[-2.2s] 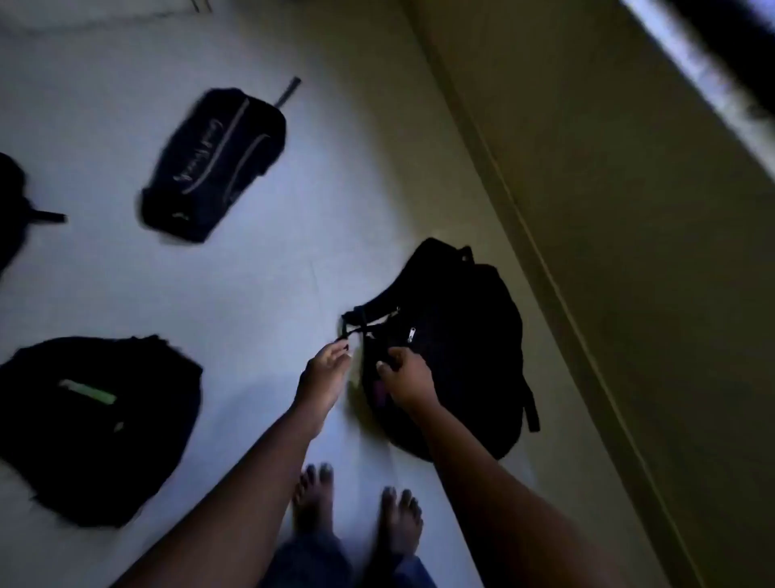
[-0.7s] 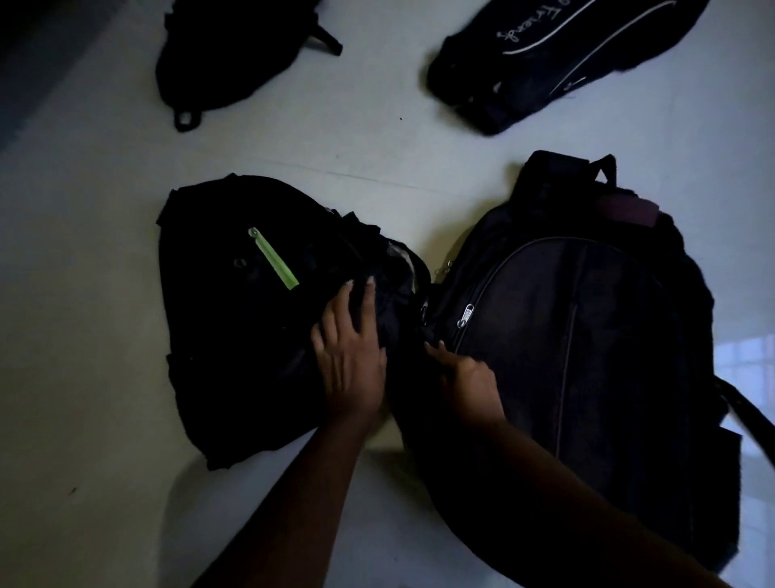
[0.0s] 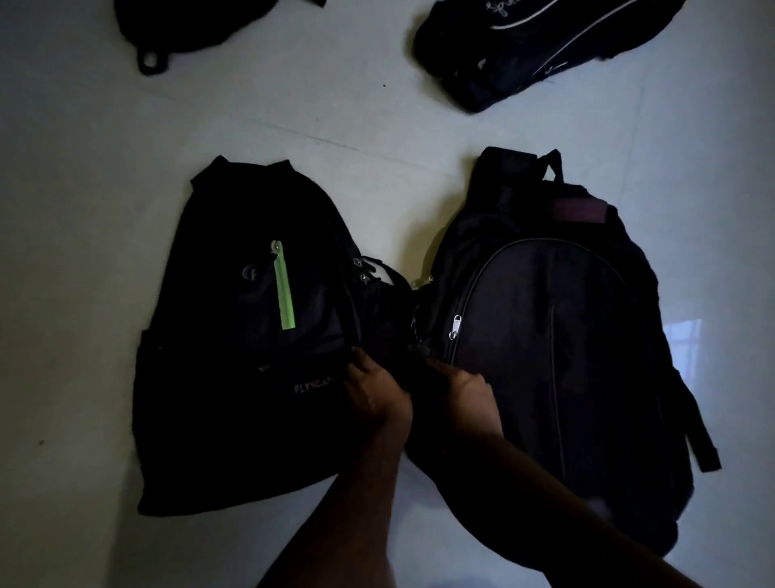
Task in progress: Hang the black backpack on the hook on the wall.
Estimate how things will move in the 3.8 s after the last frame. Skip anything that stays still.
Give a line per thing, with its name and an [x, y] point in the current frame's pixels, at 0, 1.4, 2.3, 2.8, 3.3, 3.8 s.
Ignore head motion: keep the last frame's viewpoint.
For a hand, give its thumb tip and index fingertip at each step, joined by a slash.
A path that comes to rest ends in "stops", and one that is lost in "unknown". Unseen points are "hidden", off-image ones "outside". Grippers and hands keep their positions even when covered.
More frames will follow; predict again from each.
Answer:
black backpack with green zipper: [260, 346] outside outside outside outside outside

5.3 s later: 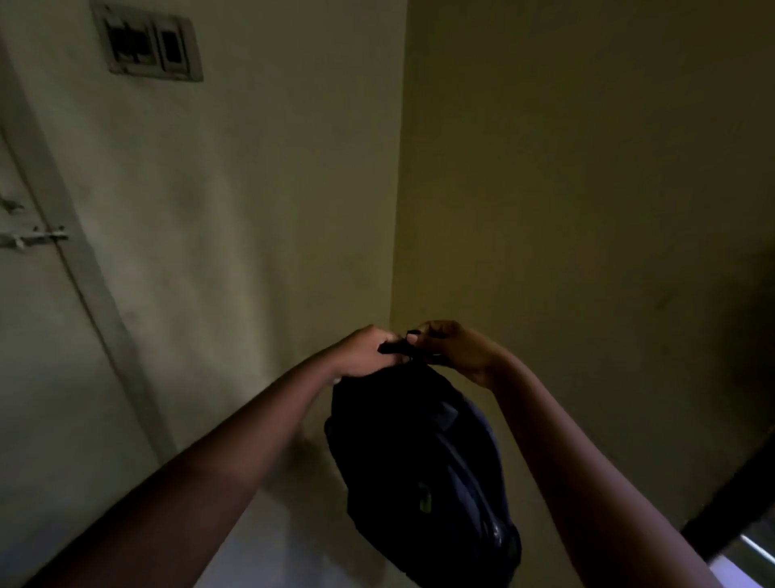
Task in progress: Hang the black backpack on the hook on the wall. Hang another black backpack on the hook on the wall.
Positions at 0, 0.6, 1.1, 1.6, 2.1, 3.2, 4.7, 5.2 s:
black backpack with green zipper: [421, 473] [443, 262] [516, 115] outside outside [496, 1] stops
left hand: [407, 349]/[408, 347] [461, 123]/[463, 123] outside outside outside outside outside outside
right hand: [411, 333]/[413, 339] [470, 120]/[474, 126] outside outside outside outside outside outside

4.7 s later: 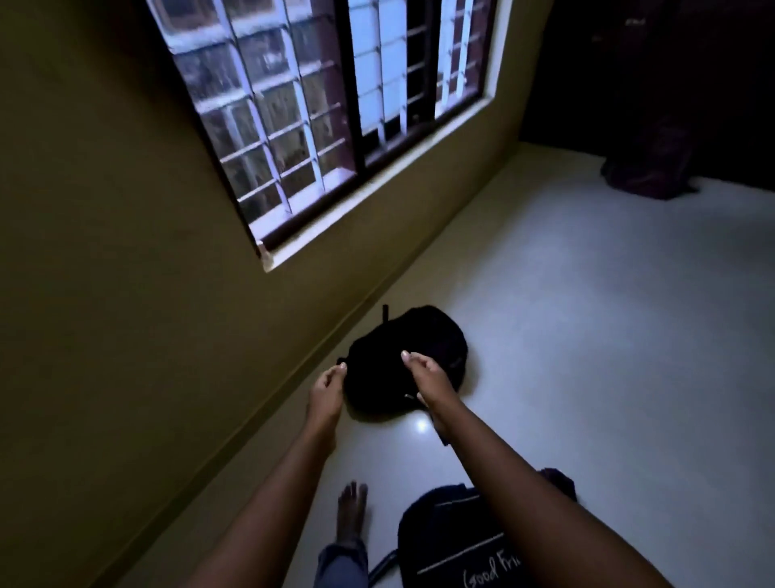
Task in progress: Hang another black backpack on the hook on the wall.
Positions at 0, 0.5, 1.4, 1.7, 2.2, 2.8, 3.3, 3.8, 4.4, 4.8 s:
black backpack with maroon handle: [406, 361] [406, 361] [376, 371] [341, 412] [283, 462] [231, 551] outside outside outside outside
left hand: [345, 366]/[346, 365] [351, 375]/[350, 378] [351, 373]/[345, 362] [321, 387]/[325, 370] [238, 446]/[254, 408] [149, 528]/[151, 482] outside/[102, 569] outside unknown
right hand: [398, 353]/[402, 355] [369, 388]/[376, 375] [363, 377]/[354, 366] [344, 377]/[343, 364] [257, 396]/[240, 389] [195, 485]/[199, 487] [87, 561]/[89, 574] outside outside unknown

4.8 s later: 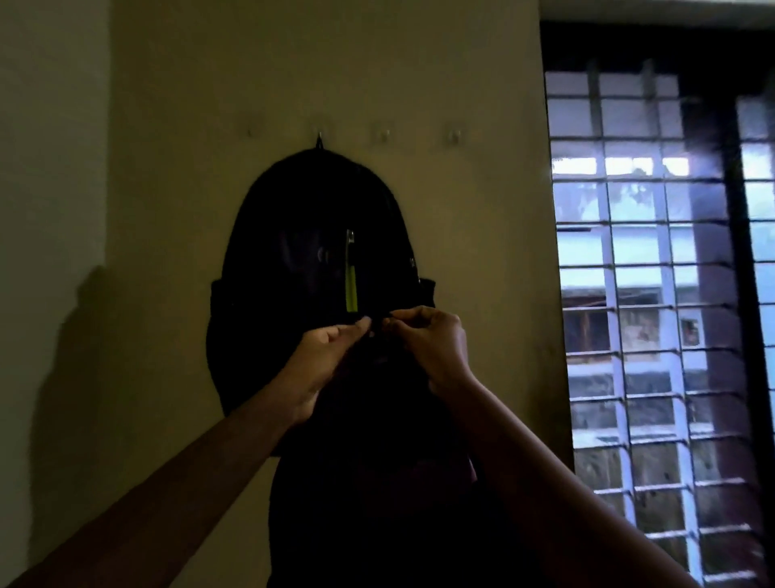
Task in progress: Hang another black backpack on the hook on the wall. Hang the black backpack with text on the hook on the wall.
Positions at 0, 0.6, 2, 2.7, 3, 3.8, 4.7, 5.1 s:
black backpack with maroon handle: [387, 497] [406, 316] [380, 236] [405, 317] stops
left hand: [369, 327]/[375, 335] [395, 198]/[393, 200] [382, 150]/[368, 151] [380, 146]/[383, 168] [377, 175]/[369, 186] outside unknown
right hand: [386, 321]/[389, 315] [418, 185]/[419, 182] [392, 149]/[394, 146] [429, 151]/[421, 166] [445, 179]/[427, 194] unknown

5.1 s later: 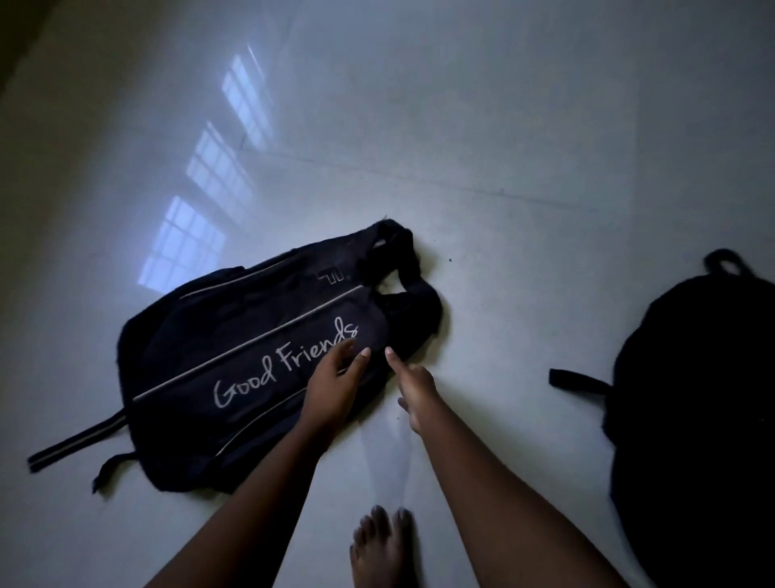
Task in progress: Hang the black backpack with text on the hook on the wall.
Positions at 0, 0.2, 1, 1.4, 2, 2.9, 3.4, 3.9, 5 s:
left hand: [366, 349]/[355, 336] [354, 348]/[339, 333] unknown
right hand: [378, 338]/[389, 364] [358, 333]/[380, 349] unknown

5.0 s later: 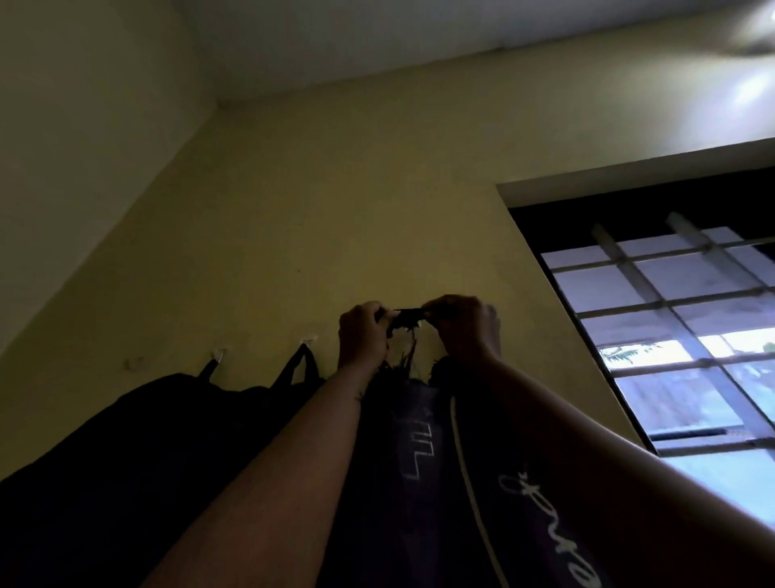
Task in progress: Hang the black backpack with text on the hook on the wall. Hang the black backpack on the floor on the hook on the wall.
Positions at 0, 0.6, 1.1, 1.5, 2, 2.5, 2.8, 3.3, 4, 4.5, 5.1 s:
dark backpack with Good Friends text: [448, 497] [462, 527] hidden hidden hidden hidden hidden hidden hidden hidden hidden
left hand: [394, 308]/[388, 317] [409, 342]/[399, 348] [404, 313]/[413, 339] unknown
right hand: [428, 312]/[426, 304] [433, 350]/[430, 348] [491, 349]/[470, 359] unknown

